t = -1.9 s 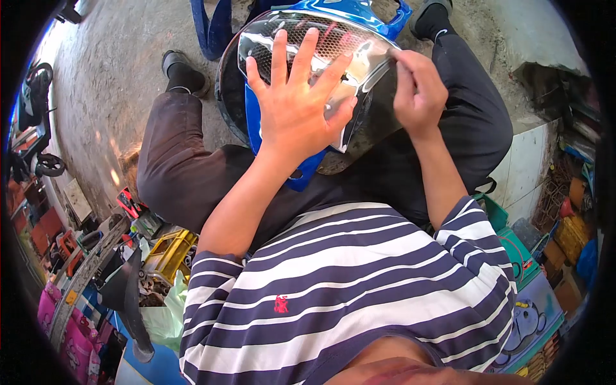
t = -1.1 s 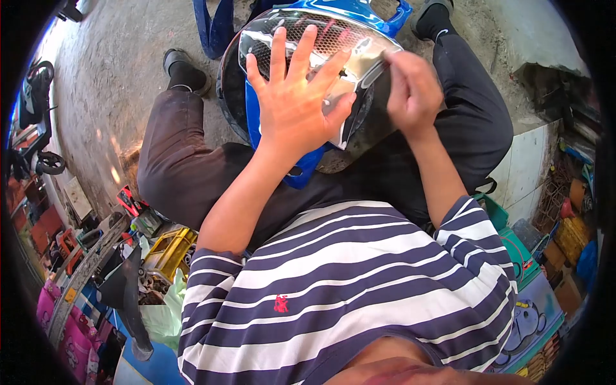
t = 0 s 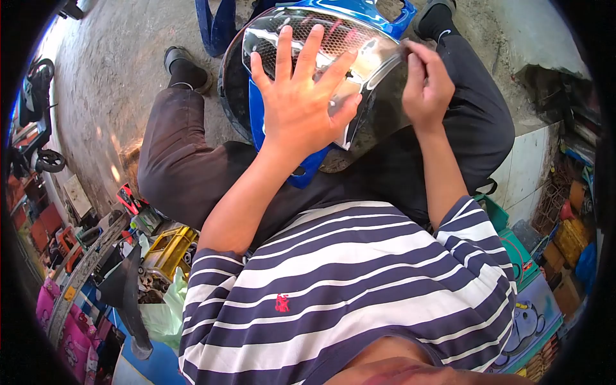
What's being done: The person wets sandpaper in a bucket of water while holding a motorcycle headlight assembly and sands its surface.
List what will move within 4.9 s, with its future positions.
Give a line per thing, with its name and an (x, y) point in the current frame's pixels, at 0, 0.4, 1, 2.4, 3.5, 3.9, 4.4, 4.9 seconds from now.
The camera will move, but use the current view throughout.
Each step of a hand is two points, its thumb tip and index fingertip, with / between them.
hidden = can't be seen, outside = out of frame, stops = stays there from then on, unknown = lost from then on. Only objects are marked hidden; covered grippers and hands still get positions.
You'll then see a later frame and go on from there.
small piece of sandpaper: (402, 48) (389, 57) (388, 59) (391, 56) (400, 48) (390, 55) (399, 50) (398, 48)
right hand: (411, 54)/(407, 45) (397, 65)/(392, 56) (396, 67)/(390, 59) (403, 60)/(397, 50) (402, 58)/(398, 49) (398, 62)/(394, 53) (403, 57)/(397, 48) (404, 55)/(400, 46)

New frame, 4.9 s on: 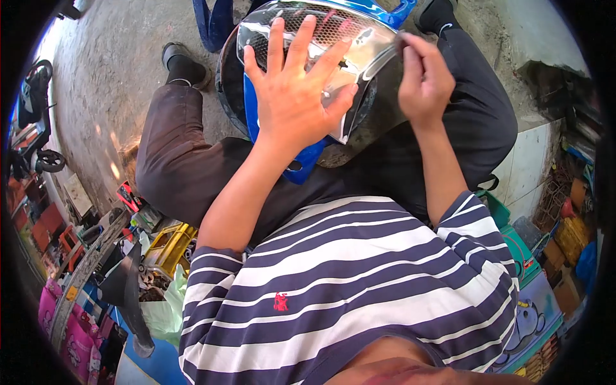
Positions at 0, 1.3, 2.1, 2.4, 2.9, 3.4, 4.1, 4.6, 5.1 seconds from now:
small piece of sandpaper: (399, 41) (402, 47) (403, 44) (401, 42) (399, 45) (379, 59) (387, 53) (406, 42) (386, 53)
right hand: (406, 48)/(402, 39) (405, 53)/(404, 44) (405, 51)/(401, 43) (408, 49)/(404, 42) (405, 52)/(402, 44) (385, 67)/(381, 60) (395, 59)/(390, 53) (412, 50)/(408, 42) (396, 58)/(392, 51)

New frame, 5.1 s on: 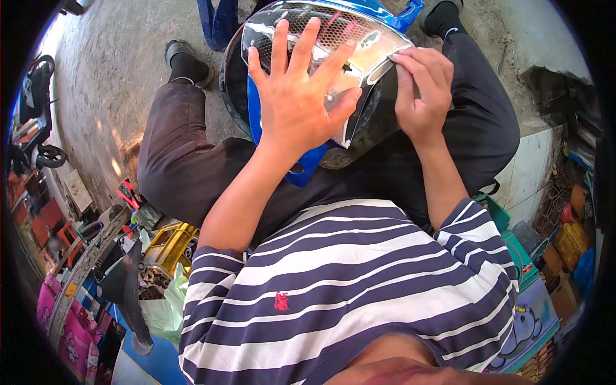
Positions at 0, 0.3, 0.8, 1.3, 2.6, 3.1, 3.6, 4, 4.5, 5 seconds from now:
small piece of sandpaper: (393, 58) (395, 56) (414, 44) (405, 50) (397, 52) (409, 46) (407, 49) (400, 53) (394, 54) (399, 56)
right hand: (402, 63)/(399, 56) (402, 63)/(397, 57) (422, 53)/(419, 43) (411, 58)/(407, 50) (404, 61)/(399, 53) (416, 54)/(413, 46) (413, 59)/(409, 51) (407, 61)/(403, 54) stops

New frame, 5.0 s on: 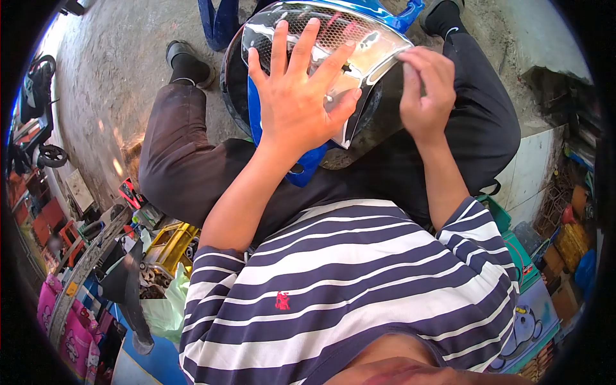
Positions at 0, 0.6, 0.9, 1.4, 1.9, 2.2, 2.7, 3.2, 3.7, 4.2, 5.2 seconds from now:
small piece of sandpaper: (399, 56) (407, 48) (401, 51) (389, 61) (386, 60) (380, 67) (404, 52) (384, 68) (417, 40) (406, 39) (406, 36)
right hand: (405, 64)/(401, 58) (416, 56)/(411, 48) (407, 60)/(401, 53) (397, 68)/(393, 61) (395, 67)/(390, 60) (390, 74)/(384, 67) (410, 61)/(407, 52) (375, 86)/(368, 80) (415, 53)/(411, 43) (394, 63)/(387, 52) (401, 52)/(396, 44)

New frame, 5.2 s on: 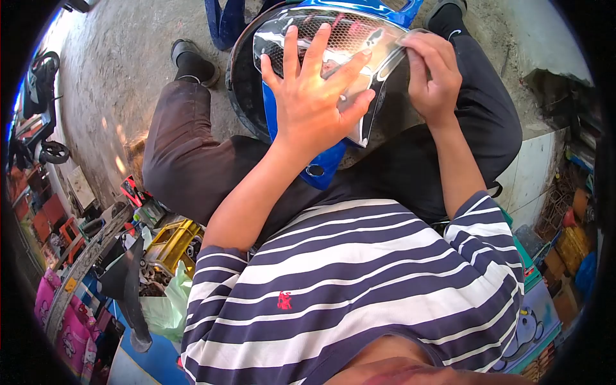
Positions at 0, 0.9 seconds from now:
right hand: (405, 52)/(400, 44) (416, 54)/(413, 46)

